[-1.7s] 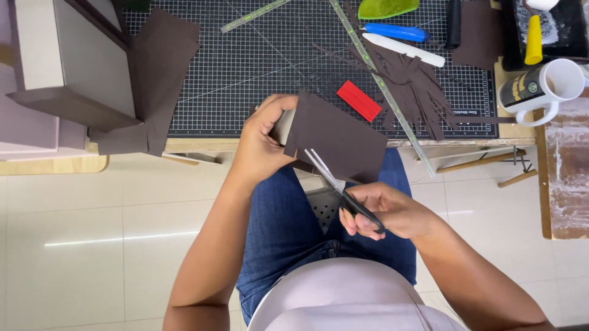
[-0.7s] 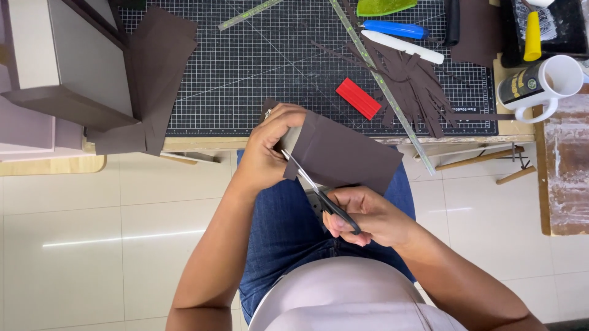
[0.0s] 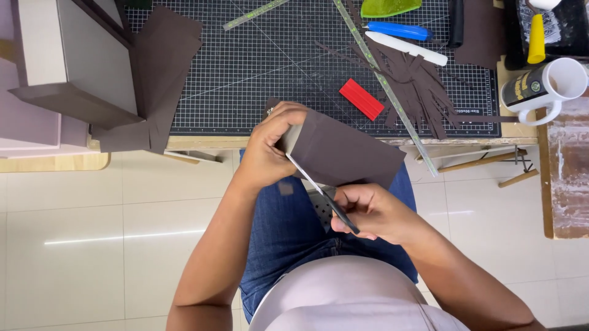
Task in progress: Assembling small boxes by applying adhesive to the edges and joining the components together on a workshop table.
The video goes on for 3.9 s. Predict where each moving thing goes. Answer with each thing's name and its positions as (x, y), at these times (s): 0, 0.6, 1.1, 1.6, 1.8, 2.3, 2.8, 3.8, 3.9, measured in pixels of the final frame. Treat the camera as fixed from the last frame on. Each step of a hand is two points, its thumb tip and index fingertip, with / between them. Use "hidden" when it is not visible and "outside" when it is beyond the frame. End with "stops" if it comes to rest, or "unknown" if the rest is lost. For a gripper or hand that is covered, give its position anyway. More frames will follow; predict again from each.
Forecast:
small brown paper-covered cardboard box: (341, 149) (280, 108) (286, 94) (290, 76) (292, 79) (304, 102) (307, 96) (301, 96) (302, 97)
black-handled scissors: (324, 195) (386, 138) (361, 84) (352, 91) (337, 130) (339, 116) (347, 97) (349, 80) (349, 79)
left hand: (328, 155)/(318, 128) (326, 115)/(325, 54) (226, 98)/(261, 77) (269, 107)/(268, 104) (291, 94)/(291, 87) (298, 71)/(297, 43) (300, 45)/(304, 21) (291, 45)/(302, 23) (293, 48)/(300, 20)
right hand: (332, 225)/(337, 223) (357, 160)/(365, 137) (342, 106)/(341, 97) (333, 118)/(349, 110) (336, 154)/(356, 144) (341, 144)/(366, 134) (349, 126)/(373, 118) (363, 114)/(383, 91) (364, 111)/(387, 86)

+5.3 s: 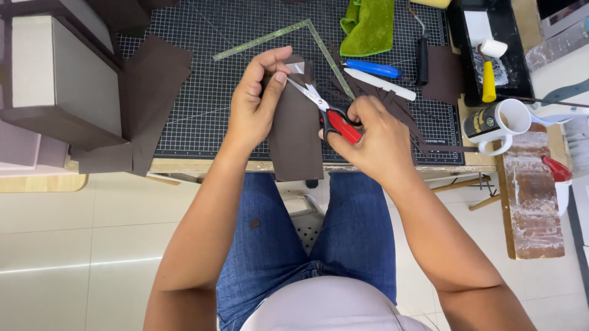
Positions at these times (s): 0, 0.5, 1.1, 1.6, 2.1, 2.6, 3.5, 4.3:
small brown paper-covered cardboard box: (295, 121) (304, 120) (304, 121) (301, 119) (312, 133) (312, 160) (313, 136) (313, 136)
black-handled scissors: (324, 106) (336, 98) (337, 103) (387, 101) (388, 109) (394, 113) stops
thin glue brush: (543, 101) (543, 101) (543, 101) (543, 101) (543, 101) (543, 101) (549, 98) (564, 90)
left hand: (280, 74)/(287, 50) (296, 74)/(298, 44) (302, 76)/(303, 44) (299, 107)/(297, 71) (305, 153)/(303, 116) (317, 197)/(320, 176) (307, 106)/(287, 62) (301, 106)/(287, 61)
right hand: (331, 136)/(353, 123) (342, 128)/(365, 116) (335, 132)/(360, 127) (382, 118)/(399, 119) (364, 110)/(370, 100) (313, 120)/(311, 103) (561, 105)/(554, 113) (568, 89)/(570, 91)

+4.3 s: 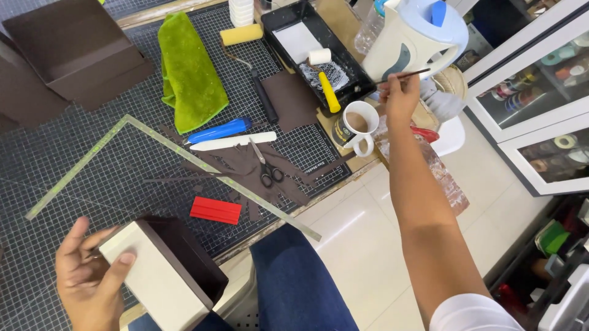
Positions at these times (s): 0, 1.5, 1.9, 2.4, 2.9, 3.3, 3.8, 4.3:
small brown paper-covered cardboard box: (166, 274) (161, 276) (161, 279) (155, 284) (145, 294) stops
thin glue brush: (391, 79) (315, 51) (320, 58) (265, 112) (107, 322) (101, 318) (109, 314) (103, 322)
left hand: (129, 256)/(81, 220) (128, 259)/(92, 227) (129, 257)/(94, 225) (125, 260)/(91, 231) (123, 268)/(76, 233) (121, 267)/(68, 234) (123, 268)/(62, 233) (127, 267)/(65, 232)
right hand: (393, 78)/(395, 79) (318, 42)/(323, 53) (320, 49)/(325, 55) (302, 89)/(304, 94) (151, 278)/(144, 276) (148, 272)/(143, 269) (155, 264)/(151, 263) (148, 272)/(141, 271)

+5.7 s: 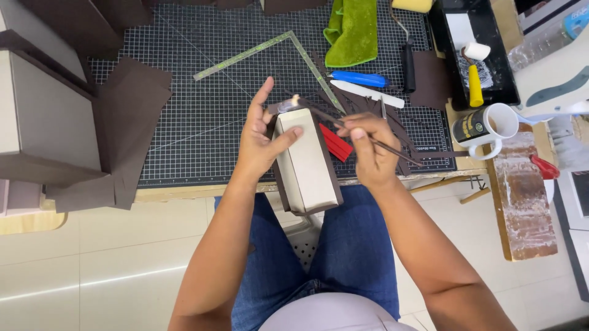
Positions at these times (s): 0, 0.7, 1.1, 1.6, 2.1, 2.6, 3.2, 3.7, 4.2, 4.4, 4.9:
small brown paper-covered cardboard box: (306, 160) (304, 161) (304, 161) (301, 161) (302, 162) (300, 161) (291, 166) (299, 174) (282, 146) stops
thin glue brush: (357, 131) (358, 138) (359, 138) (375, 134) (378, 133) (370, 131) (502, 109) (531, 112) (530, 103) stops
left hand: (302, 134)/(272, 81) (300, 133)/(273, 78) (300, 132)/(275, 79) (300, 134)/(277, 80) (299, 136)/(278, 81) (299, 133)/(276, 79) (297, 131)/(282, 70) (316, 114)/(319, 38) (352, 49)/(358, 14) (339, 52)/(344, 33) unknown
right hand: (358, 128)/(346, 127) (356, 133)/(344, 131) (355, 134)/(343, 134) (372, 130)/(359, 128) (378, 128)/(364, 125) (365, 125)/(352, 124) (509, 102)/(499, 104) (528, 106)/(525, 111) (583, 124)/outside (485, 147)/(494, 145) (332, 145)/(340, 128)

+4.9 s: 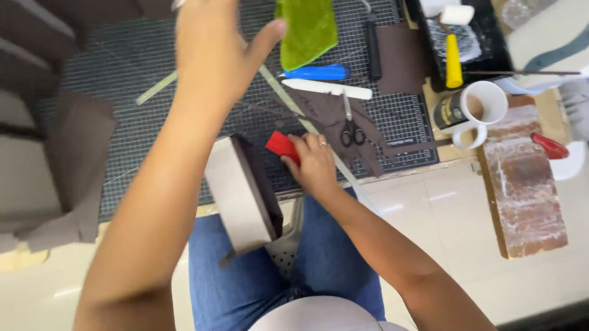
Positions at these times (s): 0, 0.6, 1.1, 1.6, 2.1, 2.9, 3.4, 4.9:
small brown paper-covered cardboard box: (241, 195) (242, 175) (231, 160) (231, 163) stops
red plastic squeegee: (284, 147) (301, 147) (283, 126) (293, 146) (288, 135) (279, 123) (290, 142) (290, 129)
right hand: (284, 156)/(290, 137) (298, 153)/(303, 135) (280, 138)/(282, 129) (285, 154)/(288, 137) (282, 151)/(284, 135) (277, 142)/(280, 125) (283, 157)/(285, 140) (290, 142)/(284, 112)

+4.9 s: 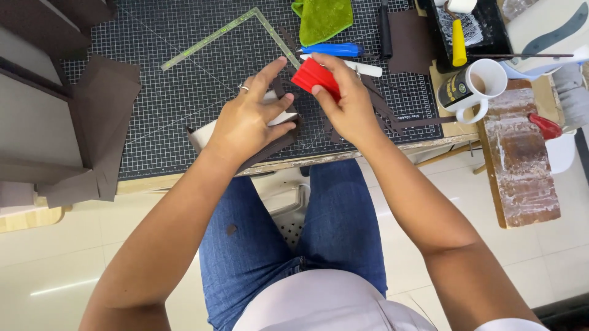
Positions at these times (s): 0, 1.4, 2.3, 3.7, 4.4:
red plastic squeegee: (316, 79) (275, 99) (284, 90) (301, 74) (304, 105)
left hand: (290, 125)/(288, 103) (279, 138)/(257, 84) (281, 136)/(249, 58) (280, 153)/(263, 62) (273, 138)/(271, 73)
right hand: (316, 88)/(314, 58) (287, 102)/(267, 83) (292, 100)/(274, 80) (301, 84)/(295, 70) (300, 111)/(304, 101)

